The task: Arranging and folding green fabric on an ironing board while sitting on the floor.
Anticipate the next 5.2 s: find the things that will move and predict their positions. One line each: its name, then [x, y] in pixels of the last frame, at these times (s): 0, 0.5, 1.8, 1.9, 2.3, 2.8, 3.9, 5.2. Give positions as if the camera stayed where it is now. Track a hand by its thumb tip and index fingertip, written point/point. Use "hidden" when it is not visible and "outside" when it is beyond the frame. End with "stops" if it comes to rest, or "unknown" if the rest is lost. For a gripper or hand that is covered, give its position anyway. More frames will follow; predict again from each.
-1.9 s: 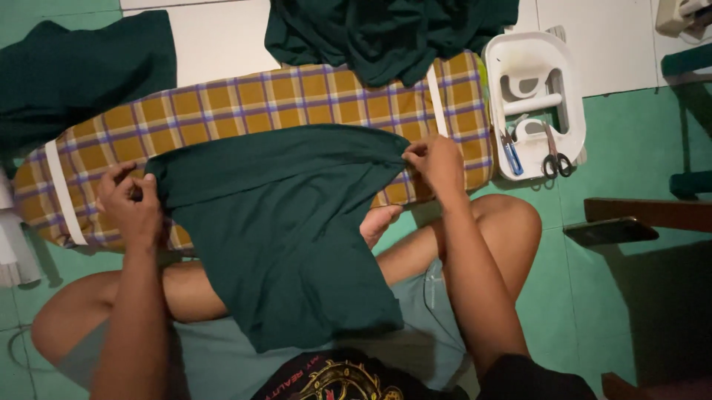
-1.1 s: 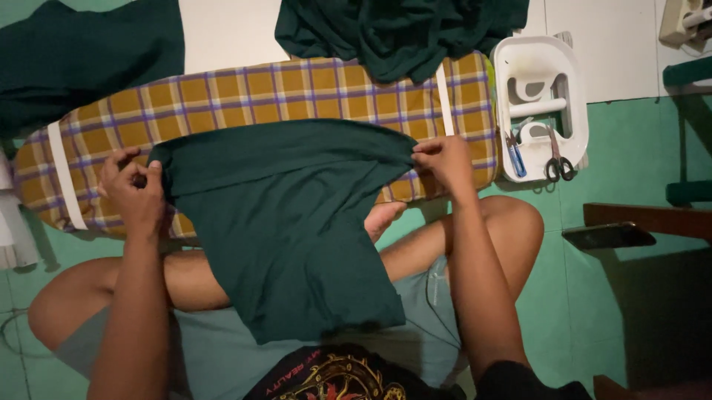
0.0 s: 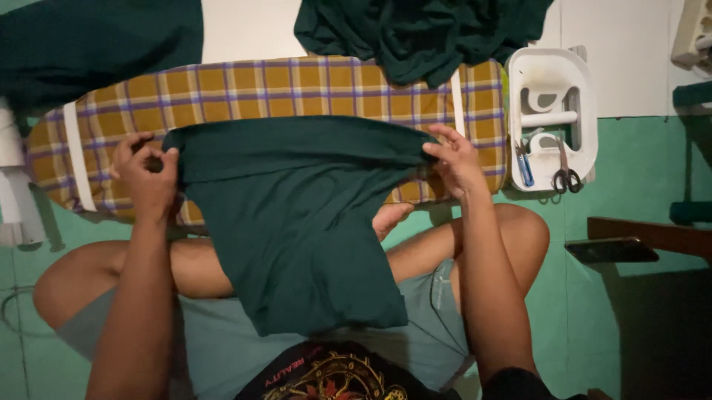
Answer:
dark green T-shirt: [303, 211] [305, 213] [312, 215] [312, 212] [294, 214] [338, 206] [270, 115] [285, 135]
left hand: [169, 148]/[166, 163] [174, 167]/[160, 163] [145, 139]/[146, 143] [138, 140]/[139, 141] [234, 192]/[208, 153] [177, 149]/[175, 146] [279, 152]/[274, 144] [283, 203]/[273, 203]
right hand: [424, 146]/[430, 128] [406, 152]/[426, 164] [447, 129]/[450, 129] [450, 127]/[451, 125] [370, 209]/[367, 193] [467, 156]/[453, 150] [390, 179]/[385, 146] [343, 201]/[350, 188]

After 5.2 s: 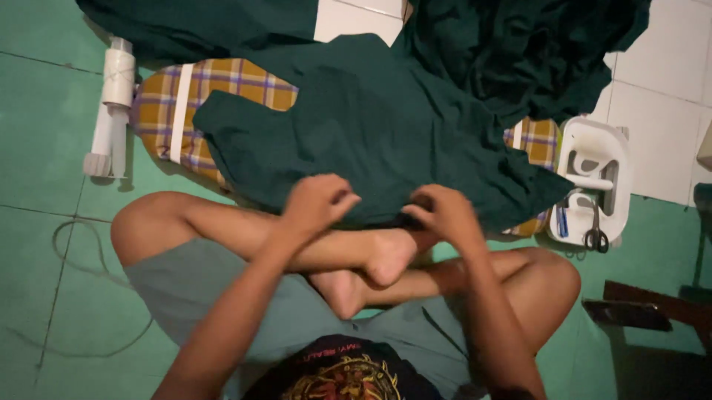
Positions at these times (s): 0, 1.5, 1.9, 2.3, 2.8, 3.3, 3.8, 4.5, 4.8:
left hand: [358, 197]/[348, 195] [259, 132]/[247, 111] [219, 117]/[202, 120] [261, 127]/[257, 118] [297, 146]/[290, 151] [286, 134]/[285, 130] [284, 137]/[275, 124] [301, 146]/[306, 129] [301, 141]/[300, 127]
right hand: [405, 209]/[412, 199] [420, 180]/[418, 173] [422, 180]/[420, 172] [404, 170]/[407, 164] [297, 160]/[302, 159] [308, 149]/[315, 145] [312, 146]/[320, 137] [405, 173]/[407, 150] [515, 180]/[524, 156]

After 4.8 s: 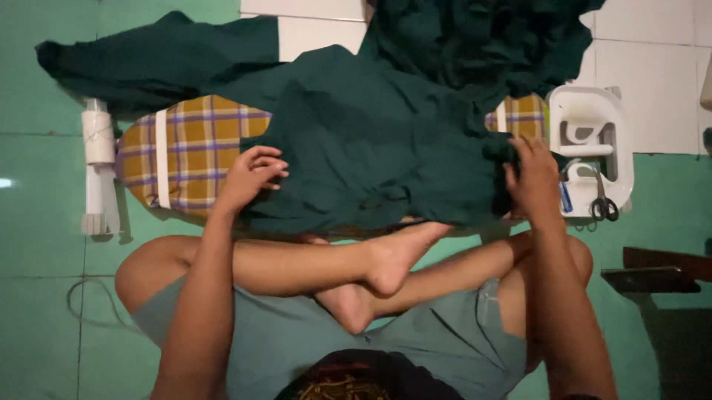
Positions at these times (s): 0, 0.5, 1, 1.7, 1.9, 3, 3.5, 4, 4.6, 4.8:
left hand: [281, 166]/[278, 152] [420, 177]/[418, 176] [451, 169]/[442, 165] [453, 173]/[445, 157] [458, 174]/[453, 165] [429, 157]/[428, 148] [435, 165]/[433, 149] [433, 157]/[433, 152] [434, 161]/[431, 153] [437, 165]/[433, 159]
right hand: [505, 164]/[509, 139] [521, 151]/[525, 148] [462, 180]/[468, 172] [486, 165]/[483, 156] [468, 169]/[464, 164] [509, 170]/[515, 155] [523, 161]/[528, 138] [532, 142]/[532, 140] [529, 148]/[547, 126] [522, 154]/[548, 122]

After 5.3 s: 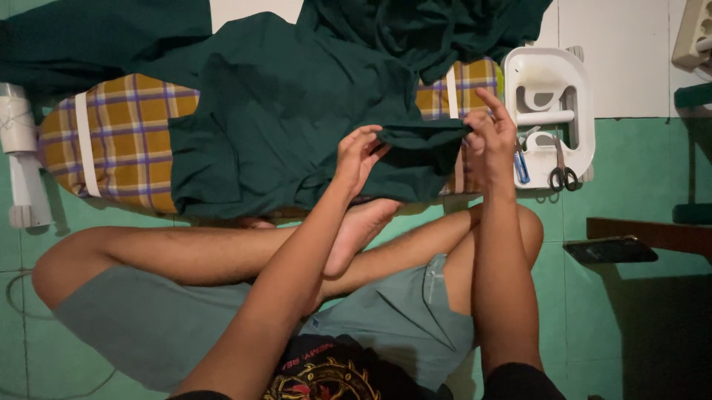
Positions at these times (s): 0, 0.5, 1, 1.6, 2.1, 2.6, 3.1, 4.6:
dark green T-shirt: [296, 120] [297, 121] [297, 122] [306, 122] [312, 127] [264, 123] [262, 140] [255, 105]
left hand: [376, 136]/[379, 130] [380, 134]/[379, 129] [377, 138]/[375, 129] [376, 146]/[375, 141] [239, 161]/[221, 132] [126, 122]/[94, 77] [86, 181]/[38, 130] [183, 160]/[143, 131]
right hand: [471, 119]/[482, 89] [443, 131]/[448, 124] [458, 129]/[459, 110] [481, 125]/[497, 110] [407, 148]/[425, 103] [432, 125]/[432, 94] [463, 126]/[470, 88] [358, 135]/[402, 104]

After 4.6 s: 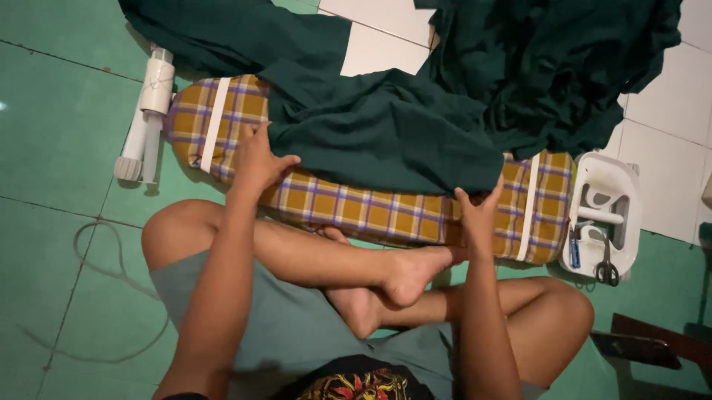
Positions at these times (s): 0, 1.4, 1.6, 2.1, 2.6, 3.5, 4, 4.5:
left hand: [297, 160]/[271, 126] [316, 176]/[315, 161] [307, 166]/[307, 160] [303, 157]/[307, 158] [328, 192]/[318, 175] [304, 149]/[305, 110] [315, 150]/[311, 96] [314, 143]/[305, 97]
right hand: [455, 184]/[501, 170] [429, 199]/[441, 193] [423, 208]/[434, 196] [454, 189]/[451, 196] [456, 181]/[449, 187] [459, 179]/[451, 184] [458, 178]/[451, 184] [427, 191]/[445, 179]

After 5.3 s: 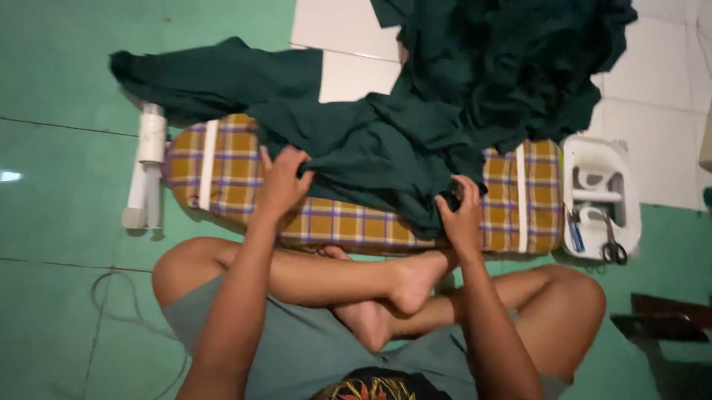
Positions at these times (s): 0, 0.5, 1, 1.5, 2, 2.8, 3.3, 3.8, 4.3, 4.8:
dark green T-shirt: [376, 156] [356, 171] outside outside outside hidden hidden hidden hidden hidden
dark green T-shirt: [217, 80] [217, 80] [217, 80] [217, 80] [217, 80] [239, 64] [395, 158] [404, 160] [384, 174] [387, 169]
left hand: [313, 171]/[311, 164] [336, 177]/[336, 167] [297, 168]/[273, 136] [293, 162]/[271, 131] [238, 151]/[208, 128] [256, 155]/[216, 117] [332, 186]/[316, 142] [300, 172]/[298, 167] [248, 191]/[251, 187] [365, 196]/[374, 177]
right hand: [438, 198]/[454, 177] [338, 218]/[357, 176] outside [472, 42]/outside [251, 121]/[235, 104] [387, 87]/[425, 48] [510, 210]/[527, 180] [475, 212]/[486, 190] [502, 213]/[507, 210] [430, 205]/[429, 185]

